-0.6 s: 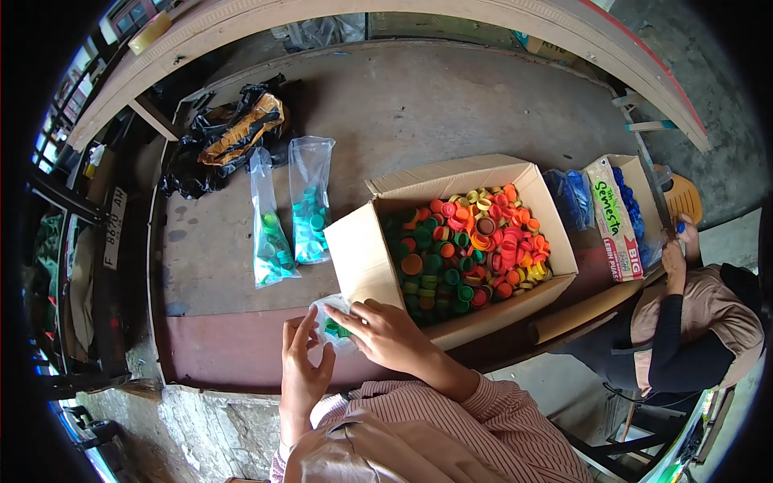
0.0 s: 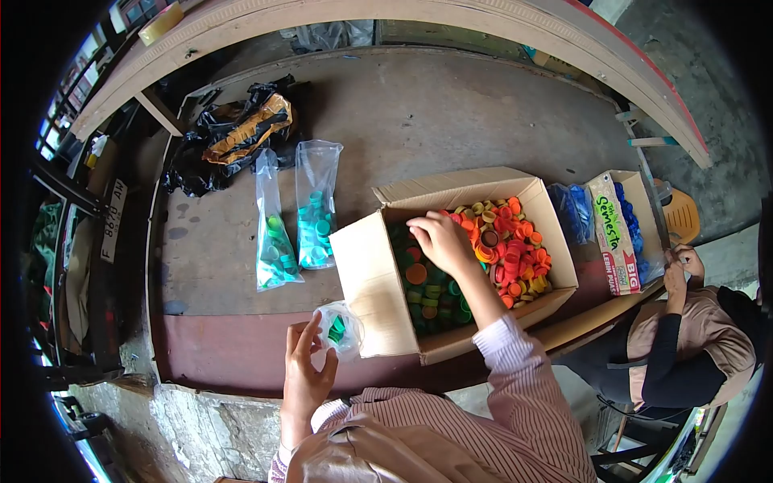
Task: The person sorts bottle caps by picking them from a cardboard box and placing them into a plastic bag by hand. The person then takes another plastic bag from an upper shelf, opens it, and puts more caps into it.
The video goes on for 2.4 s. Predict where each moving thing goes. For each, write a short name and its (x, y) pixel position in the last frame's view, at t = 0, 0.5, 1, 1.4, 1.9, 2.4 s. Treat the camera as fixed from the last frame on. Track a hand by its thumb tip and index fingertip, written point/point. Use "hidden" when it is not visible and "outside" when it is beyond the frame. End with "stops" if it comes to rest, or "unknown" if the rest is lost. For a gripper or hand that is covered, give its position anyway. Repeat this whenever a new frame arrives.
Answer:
bright green bottle cap: hidden (429, 227) (410, 278) (340, 336) stops
right hand: (415, 227)/(413, 225) (426, 241)/(434, 234) (423, 285)/(419, 292) (392, 290)/(390, 284) (396, 241)/(405, 228) (412, 228)/(422, 211)

